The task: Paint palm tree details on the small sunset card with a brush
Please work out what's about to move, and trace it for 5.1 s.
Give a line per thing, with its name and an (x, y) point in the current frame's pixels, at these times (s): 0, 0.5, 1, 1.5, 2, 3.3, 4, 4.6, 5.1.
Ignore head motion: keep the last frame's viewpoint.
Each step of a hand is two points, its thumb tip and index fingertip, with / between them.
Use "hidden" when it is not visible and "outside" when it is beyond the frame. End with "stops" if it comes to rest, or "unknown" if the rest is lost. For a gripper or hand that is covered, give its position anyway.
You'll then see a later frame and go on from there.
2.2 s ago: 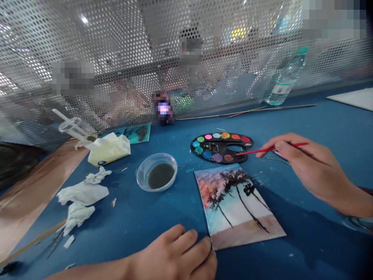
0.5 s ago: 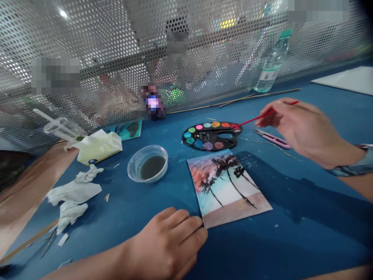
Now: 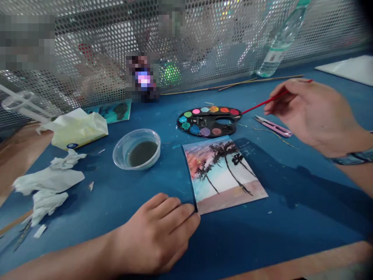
red paintbrush: (273, 99) (265, 104) (264, 103) (262, 103) (259, 108) (250, 119) (134, 145) (133, 143) (138, 137)
left hand: (192, 235)/(201, 219) (103, 96)/(113, 86) (131, 95)/(138, 83) (150, 96)/(147, 84) (90, 98)/(100, 88) (146, 220)/(159, 208) (106, 156)/(112, 167) (111, 161)/(118, 174) (109, 158)/(115, 171)
right hand: (285, 85)/(279, 95) (274, 90)/(270, 99) (275, 90)/(270, 97) (276, 87)/(269, 98) (264, 97)/(255, 109) (251, 111)/(247, 124) (125, 146)/(135, 156) (127, 143)/(136, 152) (128, 140)/(143, 152)

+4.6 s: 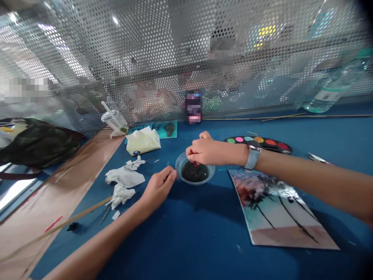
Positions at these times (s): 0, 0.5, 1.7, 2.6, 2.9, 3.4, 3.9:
red paintbrush: (195, 159) (199, 155) (198, 157) (199, 160) (202, 157) (264, 129) (363, 123)
white tissue sheet: (140, 134) (140, 134) (140, 134) (138, 125) (121, 111) (205, 138) (258, 185)
left hand: (176, 171)/(176, 182) (175, 168)/(174, 179) (188, 114)/(184, 116) (136, 120)/(132, 121) (99, 82)/(100, 93) (205, 133)/(196, 140) (281, 142)/(251, 161)
right hand: (190, 159)/(195, 167) (193, 157)/(200, 168) (191, 159)/(197, 170) (193, 158)/(197, 170) (198, 148)/(202, 159) (283, 104)/(262, 129) outside/(347, 128)

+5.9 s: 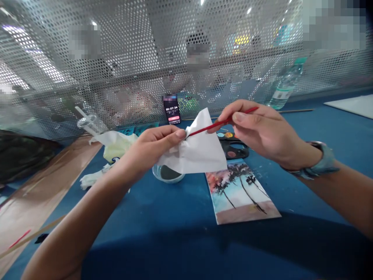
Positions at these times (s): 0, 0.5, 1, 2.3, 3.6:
red paintbrush: (223, 122) (244, 102) (218, 135) (206, 135) (183, 139)
white tissue sheet: (197, 148) hidden hidden (89, 185) (98, 170)
right hand: (230, 112)/(222, 120) (259, 79)/(247, 98) (217, 126)/(214, 138) (216, 121)/(210, 131) (187, 125)/(189, 132)

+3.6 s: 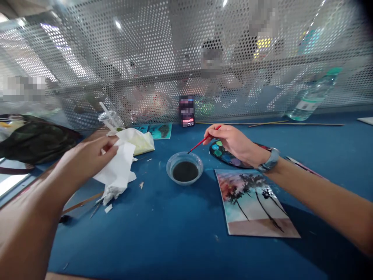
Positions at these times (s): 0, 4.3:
red paintbrush: (201, 142) (293, 146)
white tissue sheet: (118, 163) (155, 155)
right hand: (207, 129)/(207, 136) (294, 146)/(285, 148)

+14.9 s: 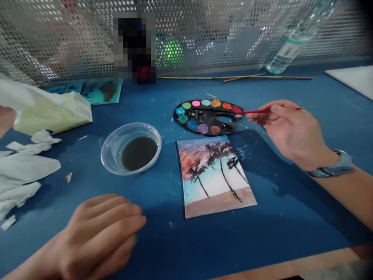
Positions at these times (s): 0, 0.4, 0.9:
red paintbrush: (267, 111) (260, 111) (277, 128)
left hand: (125, 232)/(141, 227) (181, 263)/(192, 236) (198, 261)/(204, 225)
right hand: (269, 109)/(265, 109) (271, 111)/(268, 109) (268, 127)/(263, 124)

